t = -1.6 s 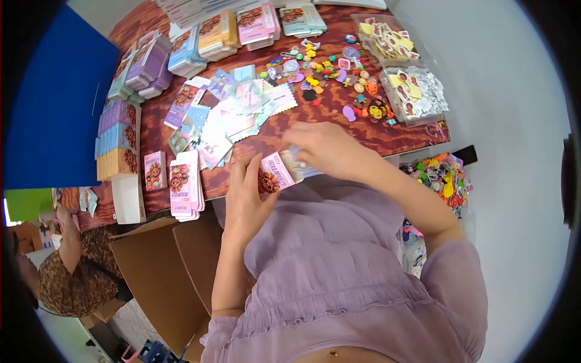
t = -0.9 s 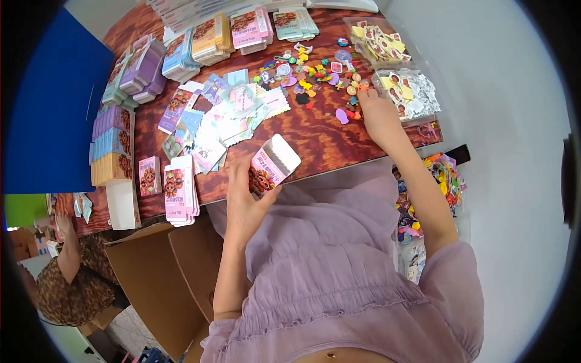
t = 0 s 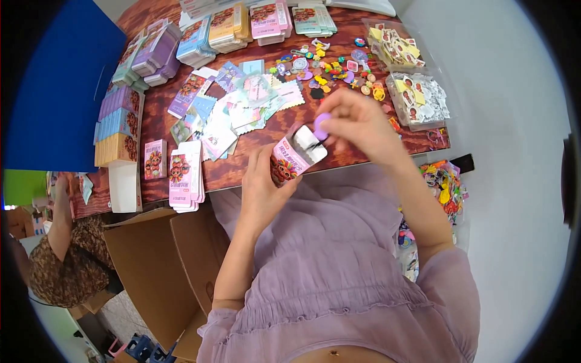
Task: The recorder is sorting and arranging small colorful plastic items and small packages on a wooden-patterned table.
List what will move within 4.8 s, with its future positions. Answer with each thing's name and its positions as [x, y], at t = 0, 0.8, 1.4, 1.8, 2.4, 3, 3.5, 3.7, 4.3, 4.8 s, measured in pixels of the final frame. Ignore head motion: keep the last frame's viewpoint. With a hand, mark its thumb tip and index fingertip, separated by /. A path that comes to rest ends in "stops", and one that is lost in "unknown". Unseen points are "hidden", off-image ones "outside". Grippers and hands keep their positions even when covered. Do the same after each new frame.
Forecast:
pink cartoon box: [292, 158] [293, 158] [315, 151] [318, 141] [315, 138] [323, 128] [327, 130] [308, 135] [290, 124] [311, 133]
small sticker and white packet: hidden hidden [410, 95] [427, 94] [427, 108] [437, 105] [360, 118] [320, 130] [293, 134] hidden
left hand: [296, 178]/[278, 146] [292, 177]/[276, 143] [302, 175]/[290, 139] [305, 169]/[292, 134] [303, 167]/[290, 132] [309, 162]/[295, 125] [314, 160]/[301, 124] [301, 162]/[286, 126] [304, 146]/[266, 121] [311, 154]/[285, 126]
right hand: [323, 123]/[321, 117] [306, 147]/[303, 132] [409, 100]/[415, 99] [426, 95]/[421, 89] [424, 113]/[427, 113] [432, 107]/[436, 106] [359, 122]/[361, 118] [319, 130]/[321, 125] [320, 129]/[316, 106] [331, 128]/[334, 110]

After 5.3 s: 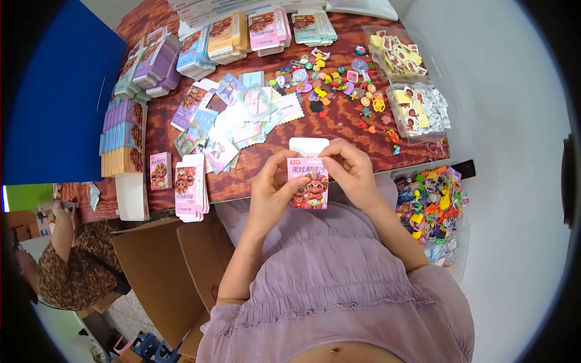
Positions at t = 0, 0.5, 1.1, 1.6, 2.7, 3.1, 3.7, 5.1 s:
pink cartoon box: [308, 180] [314, 188] [313, 195] [295, 197] [153, 170] stops
pink cartoon box: [188, 186] [188, 186] [188, 186] [188, 186] [192, 177] [244, 170] [278, 180] [301, 196]
left hand: [305, 178]/[295, 154] [306, 180]/[292, 157] [307, 178]/[311, 163] [285, 177]/[289, 167] [212, 181]/[176, 167] [265, 192]/[224, 153] [298, 212]/[295, 169] [287, 197]/[274, 166]
right hand: [323, 163]/[316, 150] [322, 162]/[322, 161] [329, 179]/[320, 169] [309, 177]/[298, 172] [305, 178]/[297, 173] [284, 176]/[276, 166] [290, 172]/[287, 164] [306, 177]/[304, 171]

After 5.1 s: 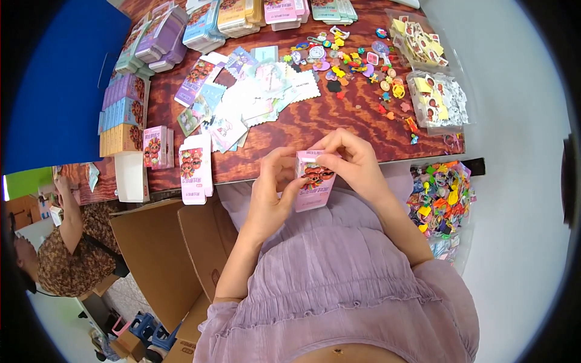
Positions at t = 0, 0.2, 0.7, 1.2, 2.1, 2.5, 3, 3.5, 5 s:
pink cartoon box: [314, 181] [315, 184] [307, 190] [236, 148] [250, 150] [245, 152] [265, 159] [278, 149] [315, 139]
green picture card: hidden hidden hidden hidden [303, 93] [298, 104] [298, 142] hidden hidden
left hand: [298, 180]/[286, 146] [300, 186]/[288, 144] [292, 179]/[297, 150] [265, 161]/[227, 134] [268, 164]/[234, 139] [258, 166]/[227, 141] [274, 176]/[253, 139] [282, 170]/[258, 136] [314, 154]/[296, 120]
right hand: [321, 160]/[319, 153] [323, 151]/[322, 151] [323, 171]/[313, 160] [278, 104]/[272, 86] [309, 86]/[306, 87] [315, 96]/[305, 96] [313, 134]/[316, 129] [304, 112]/[296, 109] [326, 133]/[320, 121]

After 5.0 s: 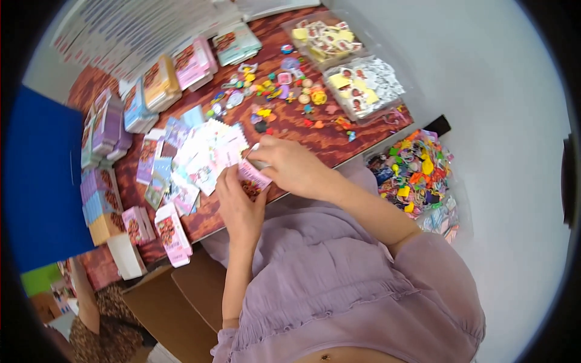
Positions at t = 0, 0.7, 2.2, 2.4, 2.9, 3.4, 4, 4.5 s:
pink cartoon box: [253, 178] [291, 166] [360, 97] [346, 96] [316, 118] [308, 130] [278, 145] [281, 164]
small sticker and white packet: hidden [360, 86] [385, 81] [390, 81] [365, 83] [377, 82] [286, 128] hidden
left hand: [264, 188]/[235, 166] [294, 188]/[271, 155] [363, 117]/[349, 86] [350, 130]/[334, 89] [326, 150]/[307, 109] [316, 159]/[295, 121] [294, 160]/[263, 134] [282, 171]/[260, 144]
right hand: [262, 168]/[253, 159] [357, 91]/[360, 89] [391, 82]/[389, 78] [391, 87]/[392, 83] [364, 87]/[365, 84] [372, 78]/[373, 78] [288, 135]/[281, 123] [298, 141]/[294, 130]

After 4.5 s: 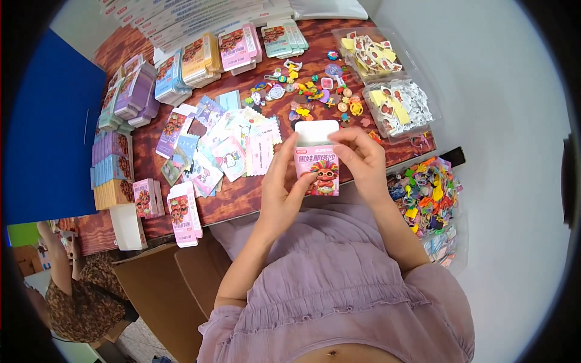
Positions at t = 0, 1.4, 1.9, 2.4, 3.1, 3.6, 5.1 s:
pink cartoon box: [317, 164] [313, 194] [215, 204] [139, 202] stops
pink cartoon box: [182, 214] [182, 214] [182, 214] [185, 208] [241, 193] [258, 212] [283, 222]
left hand: [314, 172]/[297, 141] [306, 188]/[301, 159] [199, 195]/[194, 178] [184, 209]/[163, 196] [263, 208]/[234, 181] [279, 237]/[277, 205] [270, 225]/[246, 196]
right hand: [336, 146]/[334, 135] [333, 182]/[325, 174] [313, 186]/[302, 172] [269, 212]/[264, 203] [252, 192]/[243, 170] [271, 219]/[269, 212] [284, 201]/[280, 199]

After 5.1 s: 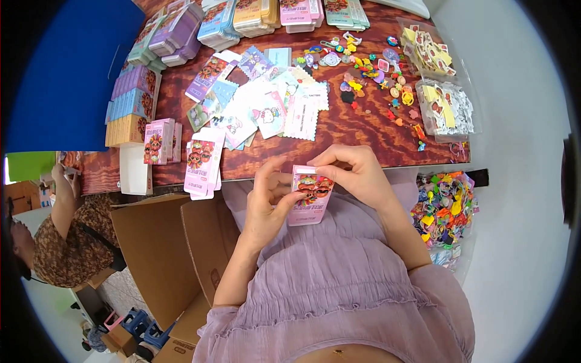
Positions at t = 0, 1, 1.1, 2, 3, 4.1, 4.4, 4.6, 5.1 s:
pink cartoon box: [310, 194] [271, 159] [264, 155] [272, 155] [293, 166] [320, 141] [335, 137] stops
pale scalloped card: [302, 118] [302, 118] [302, 118] [323, 107] [315, 150] hidden hidden hidden hidden
left hand: [297, 195]/[279, 157] [287, 185]/[251, 145] [279, 183]/[245, 145] [280, 179]/[252, 143] [289, 191]/[281, 148] [321, 158]/[312, 123] [329, 158]/[323, 121] [333, 157]/[328, 119] [335, 157]/[327, 119]
right hand: [320, 172]/[316, 168] [282, 170]/[274, 167] [278, 171]/[270, 163] [352, 104]/[349, 103] [316, 159]/[309, 131] [338, 127]/[338, 125] [389, 115]/[386, 111] [444, 115]/[451, 111] [448, 115]/[449, 113]

